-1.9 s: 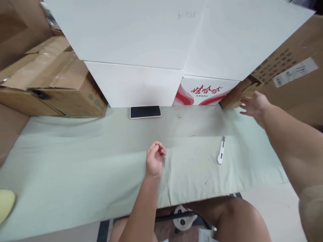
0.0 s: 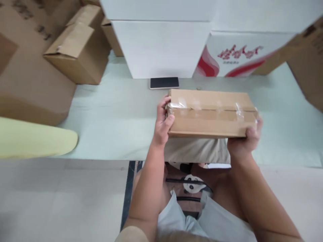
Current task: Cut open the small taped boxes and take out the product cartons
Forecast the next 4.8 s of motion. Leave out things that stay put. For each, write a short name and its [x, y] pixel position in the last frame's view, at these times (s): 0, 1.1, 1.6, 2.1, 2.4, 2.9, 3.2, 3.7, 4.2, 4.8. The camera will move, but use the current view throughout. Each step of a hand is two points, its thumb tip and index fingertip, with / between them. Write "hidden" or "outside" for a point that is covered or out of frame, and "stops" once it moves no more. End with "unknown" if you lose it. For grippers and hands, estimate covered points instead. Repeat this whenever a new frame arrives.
small taped cardboard box: [212, 113] [226, 121] [234, 124] [235, 124] [236, 124] [236, 124] [235, 124] [222, 120] [251, 130] [249, 133]
white utility knife: hidden [296, 123] [286, 133] [266, 153] [272, 153] [295, 145] [320, 141] [274, 126] [252, 119] [252, 119]
left hand: [170, 116]/[169, 100] [215, 129]/[195, 113] [201, 123]/[190, 113] [196, 117]/[190, 110] [202, 131]/[199, 112] unknown
right hand: [247, 129]/[245, 109] [296, 123]/[311, 109] unknown

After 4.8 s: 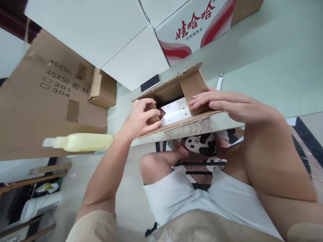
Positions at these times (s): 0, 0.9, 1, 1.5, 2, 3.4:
small taped cardboard box: [174, 103] [179, 102] [183, 103] [184, 102] [164, 106] [185, 76]
white Super Meal carton: [174, 112] [176, 104] [175, 103] [160, 60] [126, 173] [116, 105]
left hand: [159, 121]/[160, 117] [169, 115]/[171, 91] [171, 115]/[170, 93] [132, 63]/[122, 44] [112, 166]/[122, 146] [119, 115]/[123, 103]
right hand: [206, 107]/[192, 113] [202, 103]/[189, 111] [202, 101]/[190, 110] [238, 75]/[219, 79] [183, 121]/[180, 108] [146, 102]/[149, 89]

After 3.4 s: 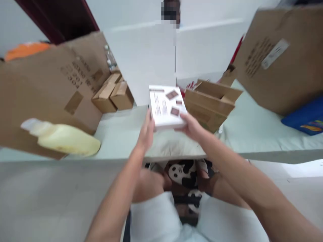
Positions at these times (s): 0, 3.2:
left hand: [154, 116]/[153, 110] [184, 124]/[179, 129]
right hand: [179, 113]/[176, 107] [243, 78]/[242, 74]

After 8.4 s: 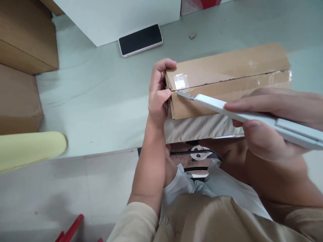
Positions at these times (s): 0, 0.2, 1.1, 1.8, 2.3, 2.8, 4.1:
small taped cardboard box: hidden [228, 78] [227, 80] [229, 81] [210, 90] [204, 92] [208, 91]
white utility knife: [255, 118] [255, 119] [254, 109] [253, 100] [237, 101] [233, 102] [243, 101]

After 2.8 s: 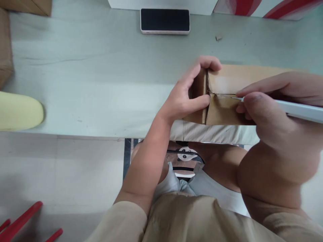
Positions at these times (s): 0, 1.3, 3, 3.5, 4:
small taped cardboard box: [245, 93] [248, 92] [253, 93] [271, 99] [249, 95]
white utility knife: [288, 108] [302, 109] [302, 110] hidden hidden
left hand: [209, 94]/[226, 71] [216, 104]/[220, 72] [218, 102]/[221, 71] [222, 73]/[205, 63] [225, 83]/[205, 77]
right hand: [242, 94]/[235, 103] [254, 94]/[256, 98] [250, 95]/[261, 105] unknown

